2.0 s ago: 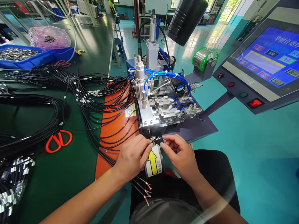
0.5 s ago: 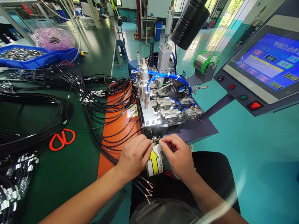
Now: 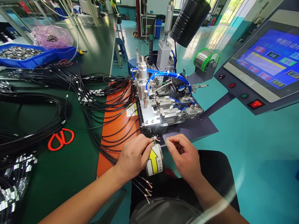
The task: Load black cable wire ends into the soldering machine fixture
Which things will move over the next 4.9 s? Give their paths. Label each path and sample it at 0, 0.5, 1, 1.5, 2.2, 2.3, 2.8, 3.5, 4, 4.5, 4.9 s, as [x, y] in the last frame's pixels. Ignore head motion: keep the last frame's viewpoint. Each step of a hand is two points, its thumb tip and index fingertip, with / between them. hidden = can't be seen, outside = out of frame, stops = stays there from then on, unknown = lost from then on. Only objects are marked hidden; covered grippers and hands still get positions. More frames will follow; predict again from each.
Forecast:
right hand: [168, 143]/[166, 144] [163, 141]/[160, 143] [160, 145]/[156, 146] [165, 142]/[162, 142] [159, 143]/[158, 144] [159, 143]/[158, 144] [160, 143]/[159, 145] [161, 142]/[160, 146] [165, 139]/[160, 142] [159, 144]/[159, 148] [161, 142]/[160, 147]

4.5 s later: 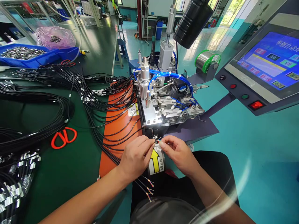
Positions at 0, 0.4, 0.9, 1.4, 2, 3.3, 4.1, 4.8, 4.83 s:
left hand: [154, 146]/[156, 144] [154, 146]/[156, 144] [154, 145]/[156, 142] [149, 142]/[154, 139] stops
right hand: [161, 142]/[160, 147] [162, 141]/[161, 146] [163, 138]/[161, 143] [161, 135]/[160, 140] stops

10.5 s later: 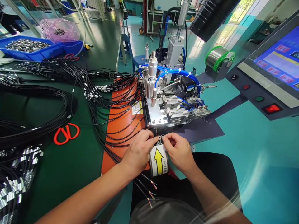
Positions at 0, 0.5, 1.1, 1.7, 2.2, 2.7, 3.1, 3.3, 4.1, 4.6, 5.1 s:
black cable with stripped wire ends: hidden hidden hidden hidden hidden hidden [144, 180] [146, 179] [160, 141] stops
left hand: [153, 143]/[160, 140] [153, 142]/[161, 140] [153, 143]/[160, 141] [153, 143]/[160, 140] [151, 141]/[157, 140] [148, 144]/[151, 142] [148, 146]/[152, 142] [152, 147]/[156, 142] [158, 144]/[162, 142] [158, 142]/[158, 143] [157, 143]/[156, 145]
right hand: [164, 138]/[163, 143] [166, 137]/[165, 141] [164, 134]/[163, 138] [166, 132]/[164, 138] [164, 133]/[163, 139] [169, 134]/[167, 139] [141, 182]/[143, 191] [143, 182]/[146, 192] [165, 144]/[164, 136] [172, 146]/[169, 138] [168, 148]/[164, 138]

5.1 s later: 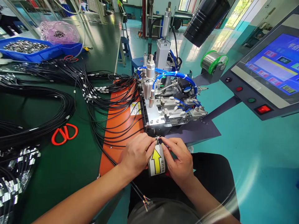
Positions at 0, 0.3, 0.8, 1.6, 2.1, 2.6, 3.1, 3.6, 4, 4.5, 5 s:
left hand: [155, 142]/[154, 145] [156, 143]/[154, 145] [155, 142]/[154, 145] [156, 143]/[155, 145] [156, 144]/[156, 145] [156, 145]/[156, 145] [156, 145]/[157, 145] [155, 144]/[157, 144] [155, 142]/[159, 140] [157, 145]/[159, 147] [156, 145]/[159, 142]
right hand: [166, 148]/[161, 138] [161, 143]/[159, 142] [161, 143]/[158, 143] [161, 141]/[158, 142] [160, 140]/[158, 141] [159, 143]/[159, 142] [159, 140]/[159, 142] [159, 139]/[159, 141] [160, 137]/[160, 140] [158, 138]/[159, 141] [165, 138]/[163, 141]

